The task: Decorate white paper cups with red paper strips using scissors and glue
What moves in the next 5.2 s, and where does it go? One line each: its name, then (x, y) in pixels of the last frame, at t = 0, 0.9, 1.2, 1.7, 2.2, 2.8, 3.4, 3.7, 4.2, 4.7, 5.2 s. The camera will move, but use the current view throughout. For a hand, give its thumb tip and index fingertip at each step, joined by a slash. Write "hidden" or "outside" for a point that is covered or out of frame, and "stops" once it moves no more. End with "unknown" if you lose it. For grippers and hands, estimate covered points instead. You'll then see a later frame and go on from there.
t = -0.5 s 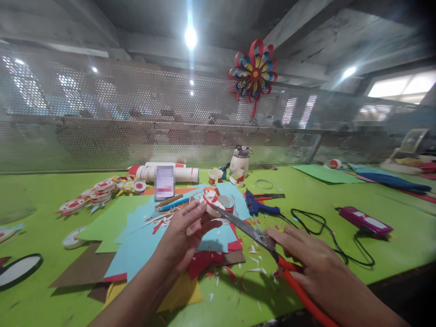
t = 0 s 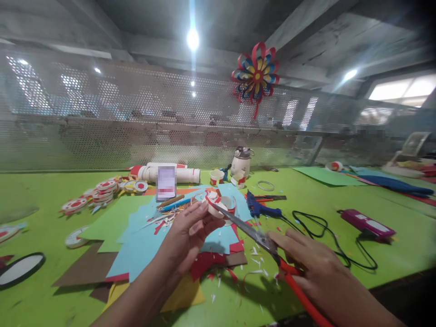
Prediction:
left hand: (210, 203)/(217, 204) (214, 205)/(218, 204) (214, 204)/(219, 204) (213, 204)/(216, 202) (216, 206)/(214, 202) (215, 205)/(217, 203) (216, 207)/(215, 203) (218, 209)/(216, 202) stops
right hand: (288, 260)/(269, 237) (294, 261)/(272, 237) (296, 262)/(270, 239) (297, 260)/(271, 237) (297, 262)/(273, 237) (295, 263)/(270, 237) (292, 263)/(269, 237) (291, 264)/(270, 238) (292, 264)/(269, 238) (293, 265)/(270, 239) (290, 262)/(267, 239)

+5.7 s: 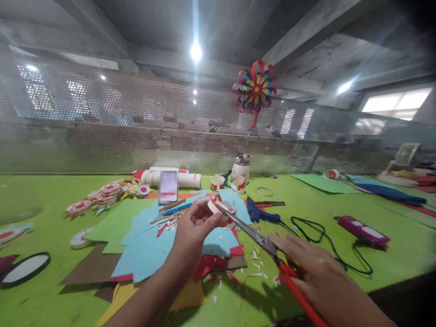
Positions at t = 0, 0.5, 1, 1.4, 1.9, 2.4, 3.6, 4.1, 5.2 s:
large scissors with red and yellow handles: (272, 250) (272, 250) (270, 244) (283, 238) (258, 245) (248, 245) stops
white paper cup base with red strips: (214, 205) (214, 206) (214, 204) (211, 204) (211, 205) (212, 204) (216, 206) (215, 206) (221, 214)
left hand: (225, 212)/(219, 204) (226, 214)/(220, 203) (223, 211)/(218, 203) (206, 203)/(212, 201) (205, 203)/(210, 201) (204, 200)/(211, 202) (213, 205)/(215, 203) (213, 205)/(214, 203) (212, 208)/(220, 198)
right hand: (288, 265)/(267, 242) (287, 264)/(267, 242) (286, 261)/(265, 238) (288, 246)/(277, 231) (269, 256)/(256, 241) (259, 247)/(251, 238) (228, 211)/(221, 196) (231, 217)/(218, 203) (233, 208)/(227, 208)

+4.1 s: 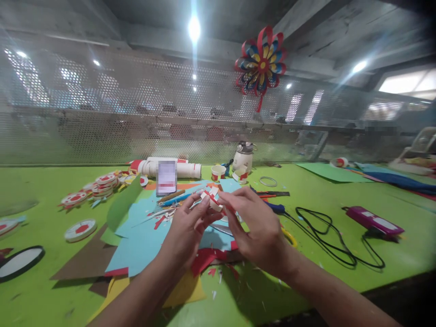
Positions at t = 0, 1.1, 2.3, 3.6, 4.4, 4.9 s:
white paper cup base with red strips: (213, 199) (219, 208) (225, 211) (222, 221) (220, 223) (219, 224)
left hand: (211, 198)/(212, 195) (209, 202)/(219, 191) (211, 198)/(224, 200) (223, 214)/(216, 209) (219, 220)/(215, 215) (220, 222)/(214, 219)
right hand: (232, 212)/(215, 197) (233, 202)/(227, 202) (230, 201)/(225, 195) (223, 209)/(227, 210) (221, 207)/(224, 215) (223, 203)/(226, 214)

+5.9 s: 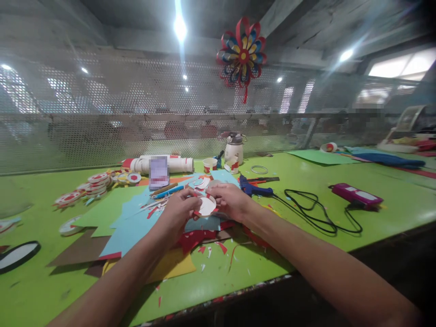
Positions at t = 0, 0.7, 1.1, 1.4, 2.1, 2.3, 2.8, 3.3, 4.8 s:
right hand: (206, 193)/(210, 194) (205, 184)/(207, 195) (205, 194)/(206, 197) (205, 194)/(205, 199) (205, 200)/(207, 204) (206, 198)/(207, 202) (206, 189)/(209, 201) (205, 198)/(209, 201) (203, 190)/(207, 196)

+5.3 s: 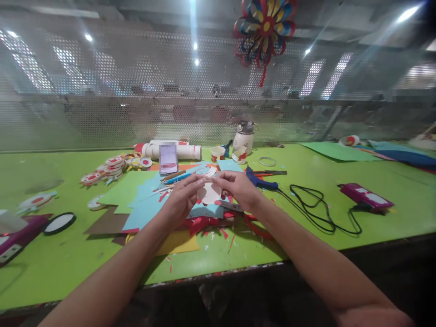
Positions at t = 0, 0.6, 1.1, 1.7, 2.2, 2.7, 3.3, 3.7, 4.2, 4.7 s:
white paper cup base with red strips: (211, 193) (213, 188) (213, 184) (219, 178) (215, 183) (215, 187) stops
left hand: (206, 181)/(210, 181) (208, 180)/(214, 178) (204, 185)/(213, 169) (197, 184)/(198, 175) (207, 184)/(213, 178) (208, 185)/(212, 183) (210, 187)/(210, 187) (210, 187)/(211, 186) (207, 184)/(211, 187) (207, 184)/(207, 188)
right hand: (211, 179)/(216, 185) (214, 177)/(217, 183) (214, 176)/(219, 180) (219, 170)/(226, 174) (216, 170)/(221, 179) (215, 175)/(217, 181) (212, 178)/(217, 184) (212, 177)/(219, 183) (212, 175)/(217, 181) (218, 166)/(218, 180)

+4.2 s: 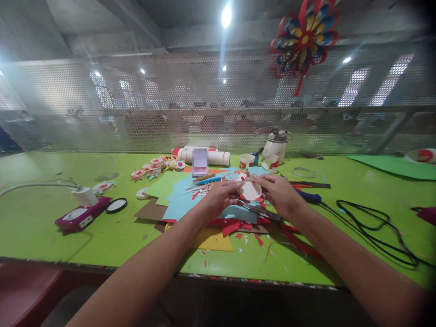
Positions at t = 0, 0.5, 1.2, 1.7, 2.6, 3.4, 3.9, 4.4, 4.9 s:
white paper cup base with red strips: (251, 190) (250, 189) (245, 185) stops
right hand: (249, 176)/(253, 183) (255, 167)/(254, 182) (262, 162)/(257, 177) (257, 171)/(256, 177) (256, 176)/(252, 179) (249, 175)/(247, 180) stops

